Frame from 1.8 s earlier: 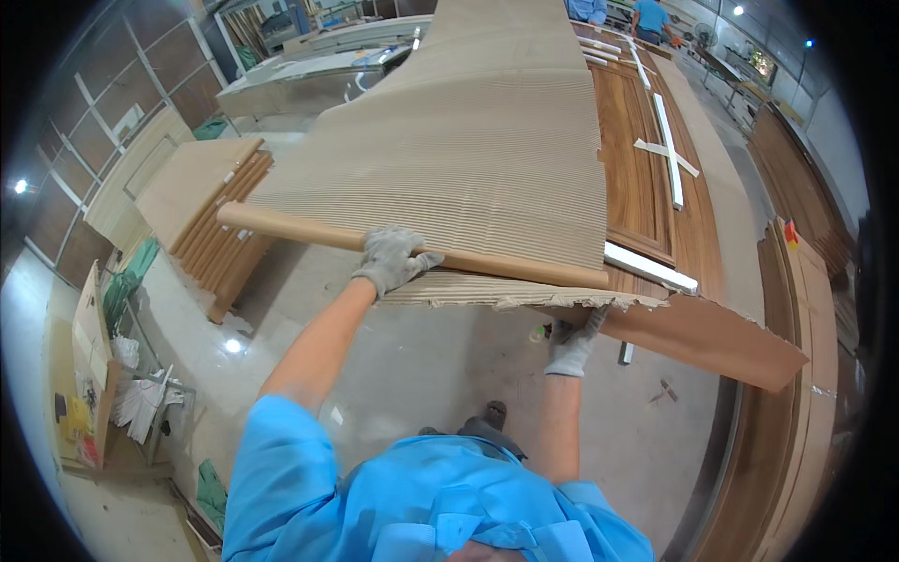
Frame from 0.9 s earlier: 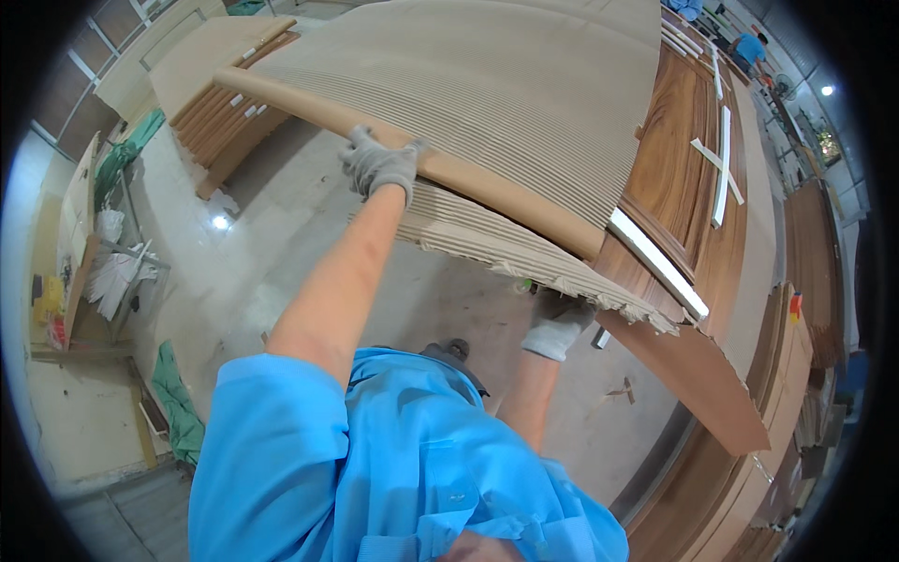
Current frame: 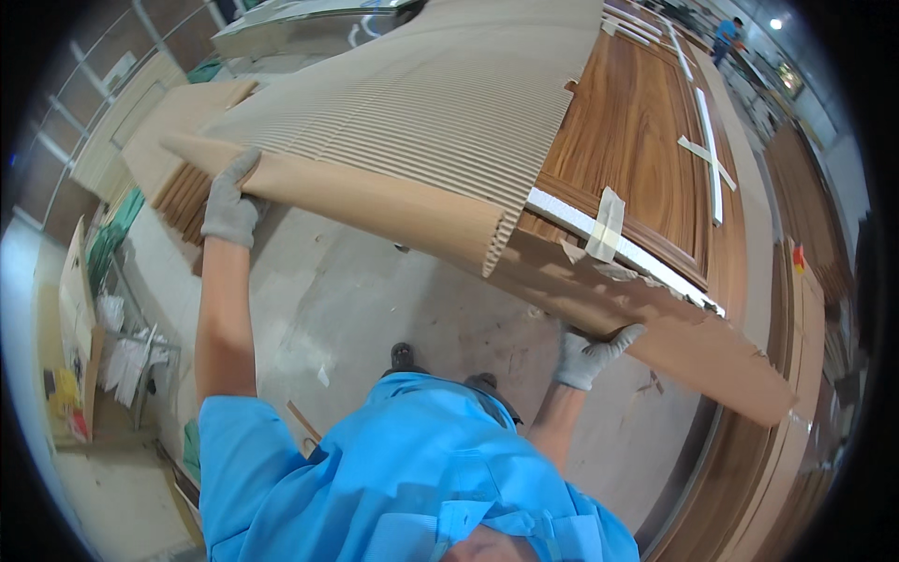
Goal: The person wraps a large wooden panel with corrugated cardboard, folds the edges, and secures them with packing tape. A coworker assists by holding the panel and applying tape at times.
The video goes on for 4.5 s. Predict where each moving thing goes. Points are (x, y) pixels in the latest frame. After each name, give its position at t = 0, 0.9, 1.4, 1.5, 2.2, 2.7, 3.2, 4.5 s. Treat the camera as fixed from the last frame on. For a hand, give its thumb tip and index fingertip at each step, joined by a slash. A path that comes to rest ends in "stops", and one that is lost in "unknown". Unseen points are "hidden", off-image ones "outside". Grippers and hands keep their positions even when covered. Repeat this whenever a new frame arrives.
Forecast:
wide corrugated cardboard sheet: (435, 96) (372, 93) (285, 85) (265, 90) (298, 129) (326, 136) (326, 134) (339, 96)
corrugated cardboard sheet with ragged end: (653, 326) (591, 288) (581, 284) (579, 280) (579, 286) (582, 291) (568, 285) (571, 278)
wooden door panel with foam strips: (636, 115) (584, 82) (551, 68) (553, 65) (557, 73) (559, 82) (553, 90) (547, 70)
left hand: (255, 147)/(251, 143) (214, 172)/(220, 164) (207, 182)/(205, 172) (205, 183)/(203, 173) (270, 220)/(273, 215) (322, 257)/(323, 249) (311, 250)/(313, 238) (308, 251)/(308, 238)
right hand: (640, 325)/(623, 297) (521, 255)/(517, 252) (511, 242)/(510, 244) (516, 239)/(516, 243) (554, 219)/(549, 234) (536, 238)/(529, 250) (512, 235)/(516, 250) (505, 238)/(505, 248)

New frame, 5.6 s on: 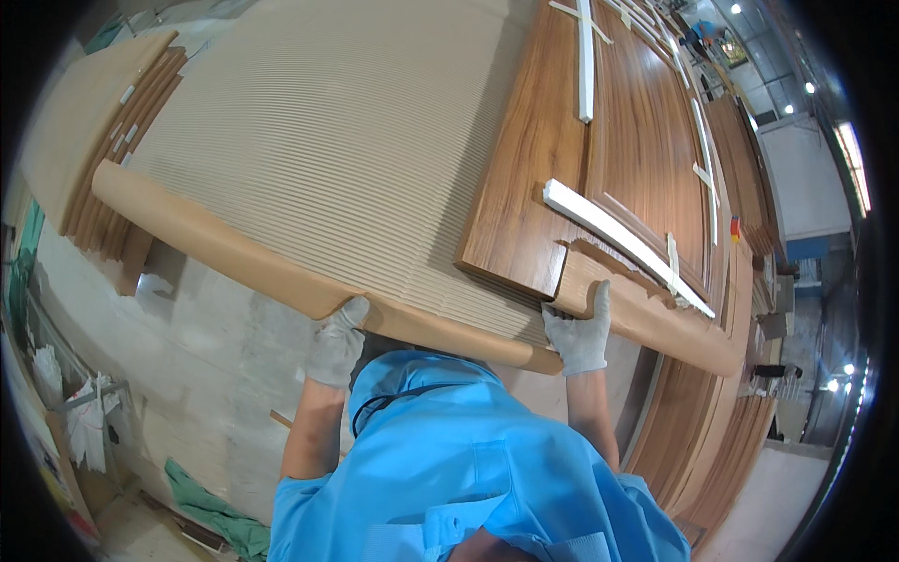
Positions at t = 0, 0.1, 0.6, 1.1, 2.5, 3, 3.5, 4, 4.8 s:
wide corrugated cardboard sheet: (365, 119) (372, 114) (376, 103) (377, 101) (369, 63) (359, 83) (396, 91) (426, 96) (399, 34)
corrugated cardboard sheet with ragged end: (646, 316) (647, 315) (647, 312) (649, 311) (654, 315) (653, 316) (619, 346) stops
wooden door panel with foam strips: (625, 112) (630, 107) (627, 109) (628, 115) (628, 106) (629, 104) (720, 266) stops
left hand: (355, 302)/(344, 275) (351, 302)/(341, 274) (351, 299)/(336, 269) (345, 299)/(337, 275) (369, 260)/(355, 236) (369, 260)/(356, 236) (349, 259)/(344, 235) (342, 268)/(336, 238) (136, 157)/(140, 140)
right hand: (606, 280)/(577, 278) (605, 282)/(577, 280) (604, 281)/(578, 278) (606, 284)/(577, 280) (605, 282)/(572, 287) (605, 284)/(573, 286) (535, 359)/(558, 324) (501, 361)/(520, 324) (482, 352)/(484, 336)

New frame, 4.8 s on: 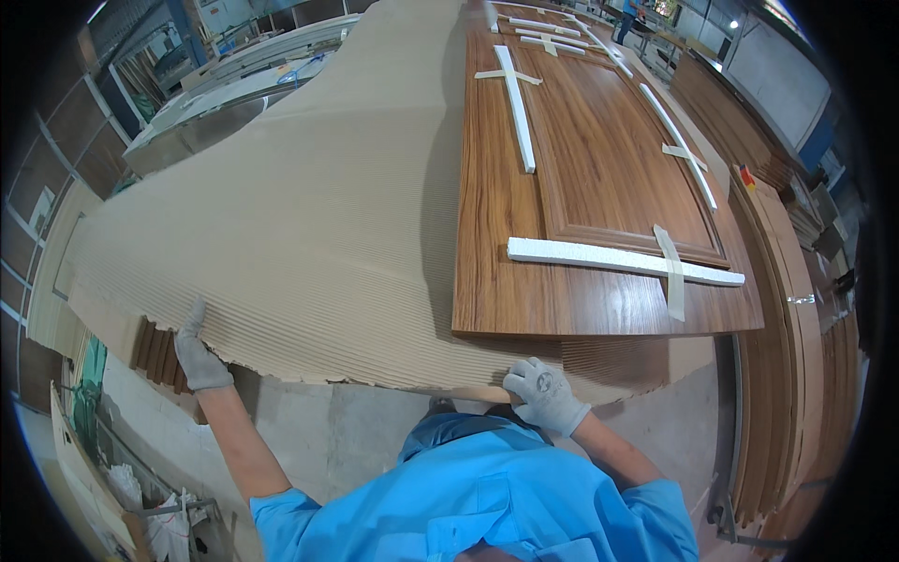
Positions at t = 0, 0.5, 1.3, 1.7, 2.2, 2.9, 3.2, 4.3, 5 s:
wide corrugated cardboard sheet: (337, 190) (242, 165) (711, 239) (726, 256) (670, 234) (744, 226) stops
corrugated cardboard sheet with ragged end: (632, 361) (632, 361) (632, 361) (632, 361) (632, 361) (632, 361) (632, 361) (722, 240) (718, 221)
left hand: (198, 305)/(198, 293) (189, 302)/(151, 279) (634, 389)/(634, 387) (605, 404)/(616, 367) (413, 241)/(383, 225) (718, 403)/(700, 375) (682, 404)/(680, 408) (738, 382)/(724, 375) (760, 404)/(766, 392)
right hand: (512, 404)/(508, 390) (503, 425)/(504, 398) (756, 355)/(734, 326) (688, 376)/(685, 373) (681, 398)/(674, 384) (723, 322)/(718, 317) (713, 310)/(712, 306) (758, 248)/(739, 252) (756, 183)/(734, 174)

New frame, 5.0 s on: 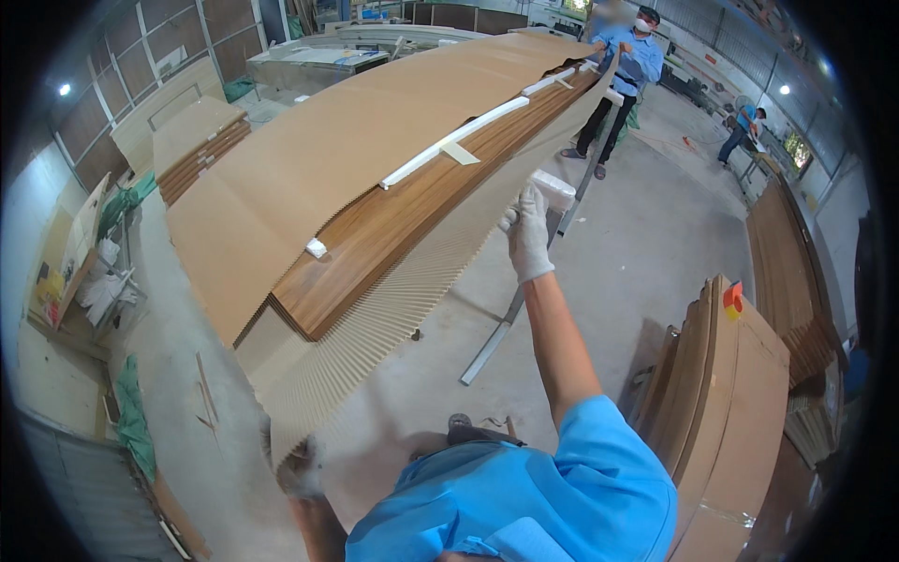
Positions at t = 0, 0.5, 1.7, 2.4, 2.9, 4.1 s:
wide corrugated cardboard sheet: (351, 133) (351, 133) (320, 78) (375, 130) (417, 105) (417, 105)
corrugated cardboard sheet with ragged end: (457, 232) (433, 196) (410, 223) (441, 180) (490, 149) (490, 149)
left hand: (258, 420)/(277, 424) (231, 423)/(240, 414) (240, 132)/(249, 125) (290, 261)/(290, 263) (398, 240)/(375, 184) (476, 172)/(465, 131)
right hand: (527, 182)/(515, 176) (470, 156)/(499, 137) (374, 218)/(379, 181) (370, 205)/(380, 164) (384, 190)/(387, 175) (491, 149)/(500, 143)

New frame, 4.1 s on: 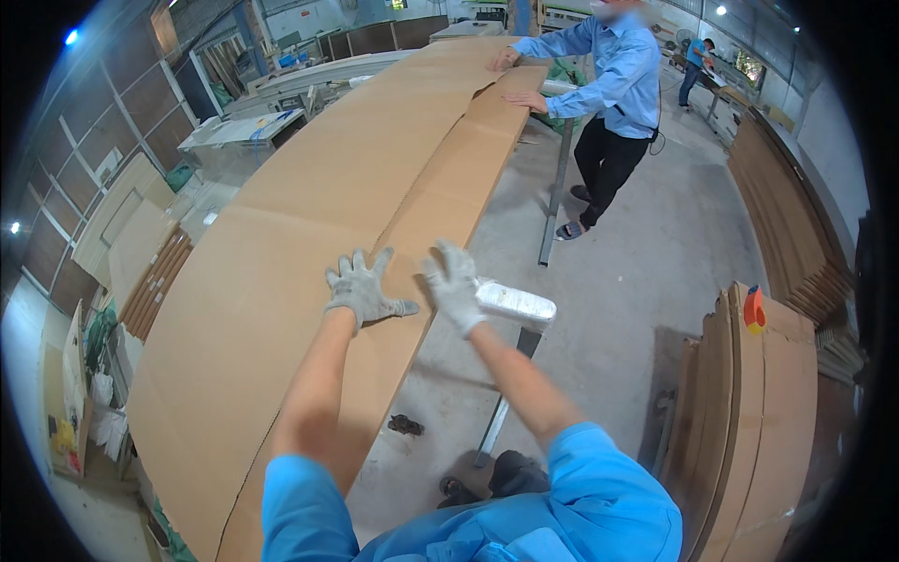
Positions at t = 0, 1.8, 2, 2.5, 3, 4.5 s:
left hand: (414, 314)/(385, 248) (471, 243)/(430, 198) (471, 241)/(432, 197) (474, 239)/(435, 194) (458, 232)/(418, 190) (380, 261)/(340, 213)
right hand: (427, 266)/(439, 245) (467, 174)/(472, 157) (507, 162)/(506, 148) (505, 162)/(500, 145) (454, 170)/(454, 153) (731, 302)/(751, 287)

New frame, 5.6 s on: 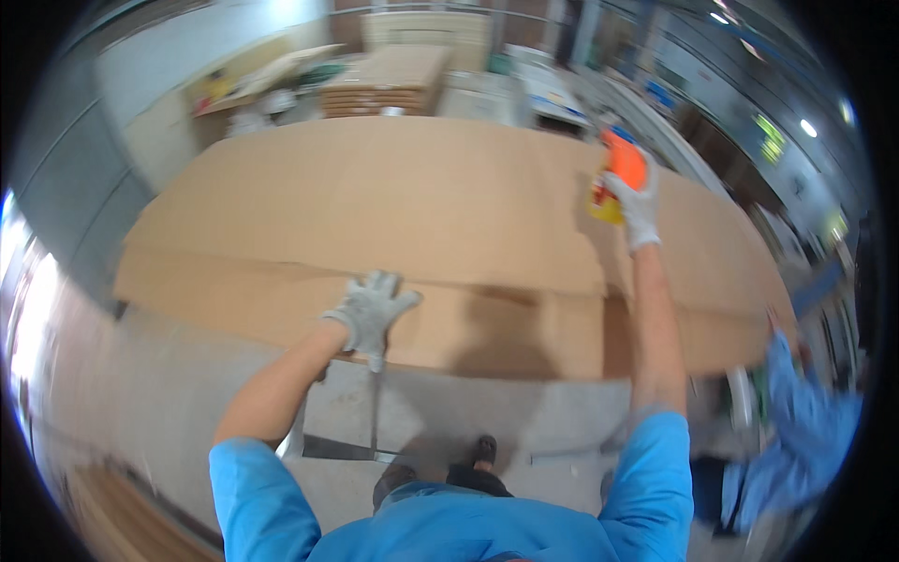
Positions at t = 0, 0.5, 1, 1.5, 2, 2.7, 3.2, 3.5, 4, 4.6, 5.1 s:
orange packing tape dispenser: (620, 171) (558, 170) (532, 167) (531, 163) (537, 163) (542, 164) (547, 165) (550, 165) (515, 180) (265, 302) (257, 197)
left hand: (374, 364)/(411, 298) (378, 365)/(407, 302) (515, 396)/(548, 331) (517, 395)/(543, 332) (522, 366)/(548, 330) (518, 357)/(543, 343) (522, 368)/(542, 354) (538, 372)/(557, 346) (540, 389)/(564, 340) (298, 503)/(290, 489) (262, 556)/(270, 560)
right hand: (603, 176)/(627, 153) (544, 179)/(574, 158) (526, 183)/(560, 161) (527, 185)/(558, 161) (533, 183)/(559, 161) (536, 181)/(563, 159) (541, 180)/(571, 156) (540, 179)/(561, 164) (507, 201)/(522, 154) (251, 335)/(251, 275) (220, 215)/(237, 181)

